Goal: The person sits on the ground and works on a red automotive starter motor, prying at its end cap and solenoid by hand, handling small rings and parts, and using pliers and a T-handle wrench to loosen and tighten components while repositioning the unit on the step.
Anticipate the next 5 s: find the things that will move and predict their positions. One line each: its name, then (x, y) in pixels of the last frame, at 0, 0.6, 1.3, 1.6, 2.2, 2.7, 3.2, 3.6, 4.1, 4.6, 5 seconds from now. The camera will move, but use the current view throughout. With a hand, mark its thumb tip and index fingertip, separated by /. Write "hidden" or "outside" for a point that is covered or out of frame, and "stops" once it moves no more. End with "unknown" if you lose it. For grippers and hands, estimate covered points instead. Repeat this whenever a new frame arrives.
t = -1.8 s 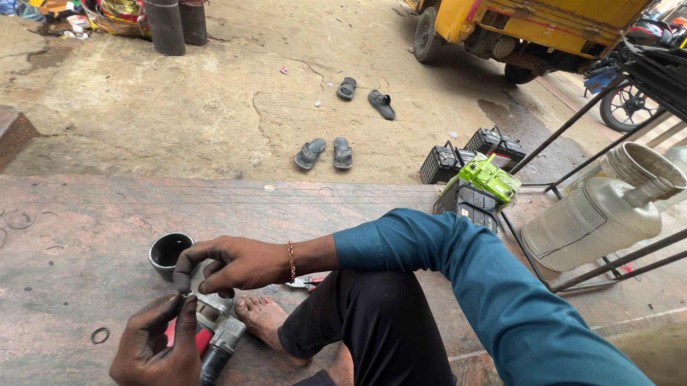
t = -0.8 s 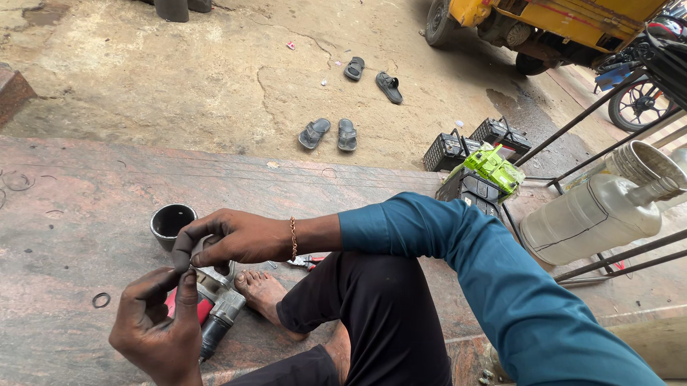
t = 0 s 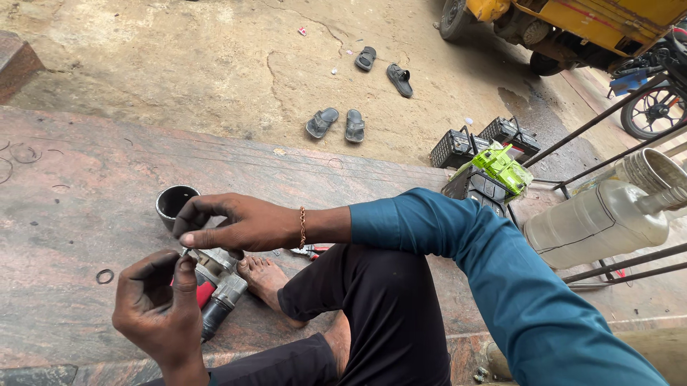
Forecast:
small silver bolt: (185, 252) (185, 259) (174, 259) (164, 264) (153, 273) (157, 273) (161, 279) (165, 283) (114, 300) (80, 314) (61, 322)
left hand: (186, 258)/(170, 260) (185, 262)/(171, 264) (172, 268)/(159, 266) (162, 274)/(151, 274) (150, 283)/(140, 281) (151, 287)/(134, 282) (154, 289)/(143, 280) (153, 291)/(149, 285) (94, 307)/(76, 304) (28, 325)/(12, 320) (59, 327)/(51, 327)
right hand: (191, 245)/(189, 243) (188, 253)/(188, 251) (180, 253)/(178, 249) (171, 265)/(168, 257) (158, 270)/(155, 264) (156, 276)/(145, 256) (168, 277)/(162, 260) (161, 275)/(162, 262) (189, 221)/(174, 196) (420, 160)/(423, 164) (540, 114)/(511, 112)

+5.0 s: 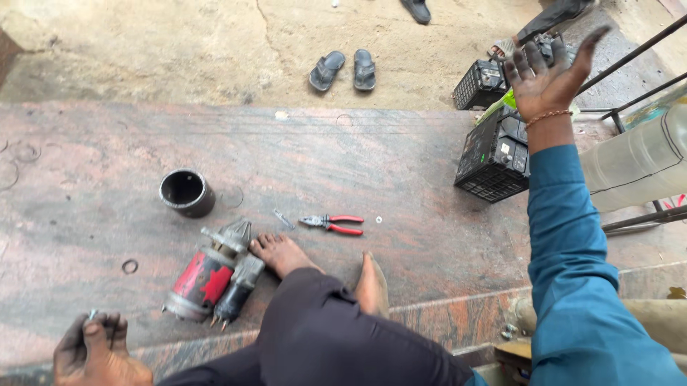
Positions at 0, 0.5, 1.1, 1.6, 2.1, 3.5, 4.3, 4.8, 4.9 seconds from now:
blue-handled T-handle wrench: hidden hidden (366, 173) (338, 198) (322, 195) stops
small silver bolt: (92, 315) (131, 310) (174, 305) (226, 287) (232, 281) (228, 276) (233, 278) (248, 287) (250, 286)
left hand: (92, 320)/(85, 320) (123, 291)/(110, 290) (173, 311)/(167, 306) (224, 289)/(217, 283) (231, 286)/(222, 281) (222, 281)/(219, 277) (214, 285)/(232, 309) (242, 282)/(254, 298) (245, 281)/(257, 296)

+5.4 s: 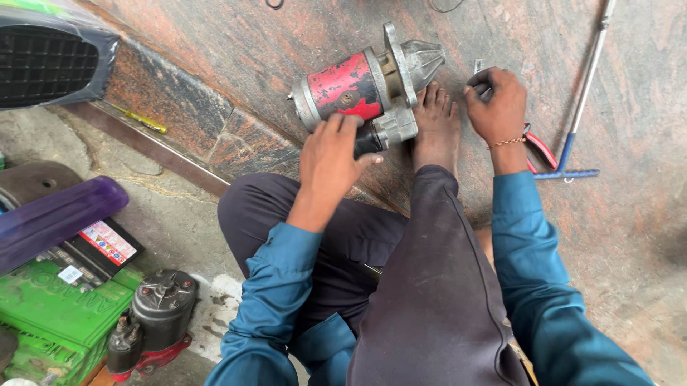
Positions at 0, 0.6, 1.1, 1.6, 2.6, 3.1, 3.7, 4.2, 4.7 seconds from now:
left hand: (380, 159)/(358, 123) (371, 170)/(368, 123) (374, 166)/(369, 124) (372, 163)/(370, 124) (363, 146)/(361, 128) (368, 161)/(369, 128) (381, 150)/(370, 127) stops
right hand: (468, 90)/(475, 85) (415, 142)/(410, 122) (395, 142)/(405, 135) (391, 135)/(402, 111) (396, 139)/(396, 123) (394, 139)/(395, 125) (390, 133)/(400, 119) (398, 139)/(397, 127) (398, 139)/(397, 127)

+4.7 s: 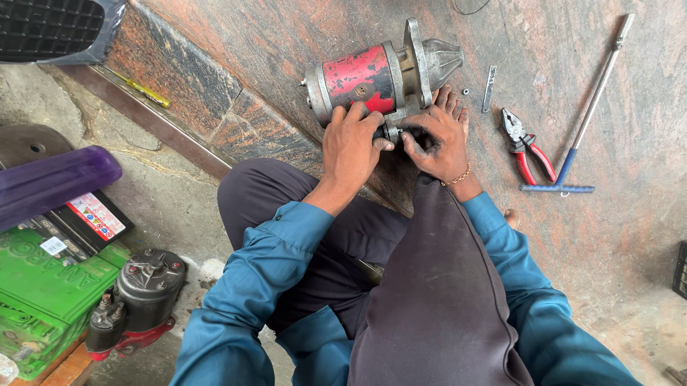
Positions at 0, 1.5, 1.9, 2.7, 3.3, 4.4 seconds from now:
blue-handled T-handle wrench: (591, 109) (591, 109) (591, 109) (591, 109) (592, 99) (510, 108)
left hand: (390, 143)/(379, 119) (388, 142)/(380, 117) (388, 143)/(380, 117) (388, 147)/(377, 118) (386, 148)/(376, 116) (378, 148)/(395, 118)
right hand: (405, 136)/(405, 124) (403, 135)/(407, 123) (404, 130)/(410, 120) (477, 110)/(485, 102) (614, 118)/(600, 115) (515, 106)/(538, 101)

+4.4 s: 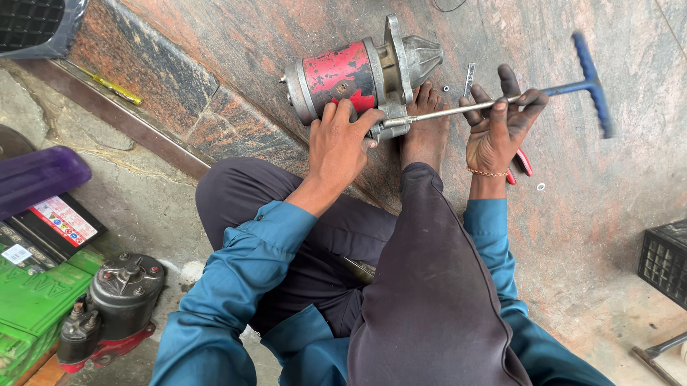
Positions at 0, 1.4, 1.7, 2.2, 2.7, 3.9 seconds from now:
blue-handled T-handle wrench: (494, 103) (488, 89) (492, 101) (488, 91) (510, 93) (485, 99)
right hand: (498, 100)/(520, 96) (496, 89)/(538, 69) (502, 84)/(515, 78) (495, 93)/(516, 59) (511, 101)/(543, 72) (479, 95)/(486, 89)

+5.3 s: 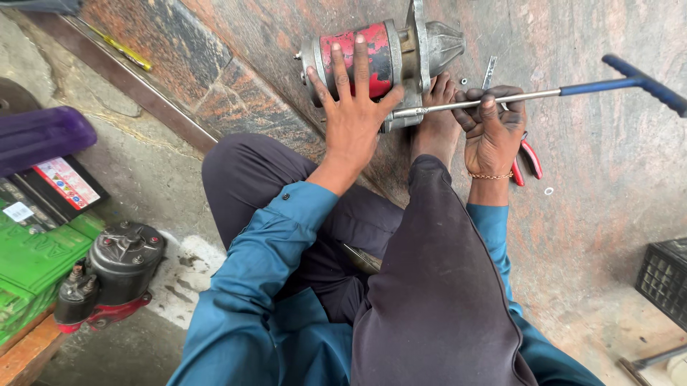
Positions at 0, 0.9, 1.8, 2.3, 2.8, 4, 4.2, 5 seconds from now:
blue-handled T-handle wrench: (513, 98) (495, 69) (479, 48) (465, 40) (484, 46) (493, 49) (494, 45) (500, 42)
left hand: (367, 108)/(397, 82) (345, 115)/(374, 53) (384, 104)/(373, 48) (384, 102)/(370, 45) (383, 116)/(359, 45) (371, 118)/(348, 46) (371, 118)/(347, 48) (373, 113)/(359, 50)
right hand: (488, 95)/(493, 93) (477, 59)/(478, 62) (460, 48)/(463, 42) (542, 25)/(564, 12) (623, 24)/outside (589, 15)/(575, 46) (590, 6)/(577, 37) outside

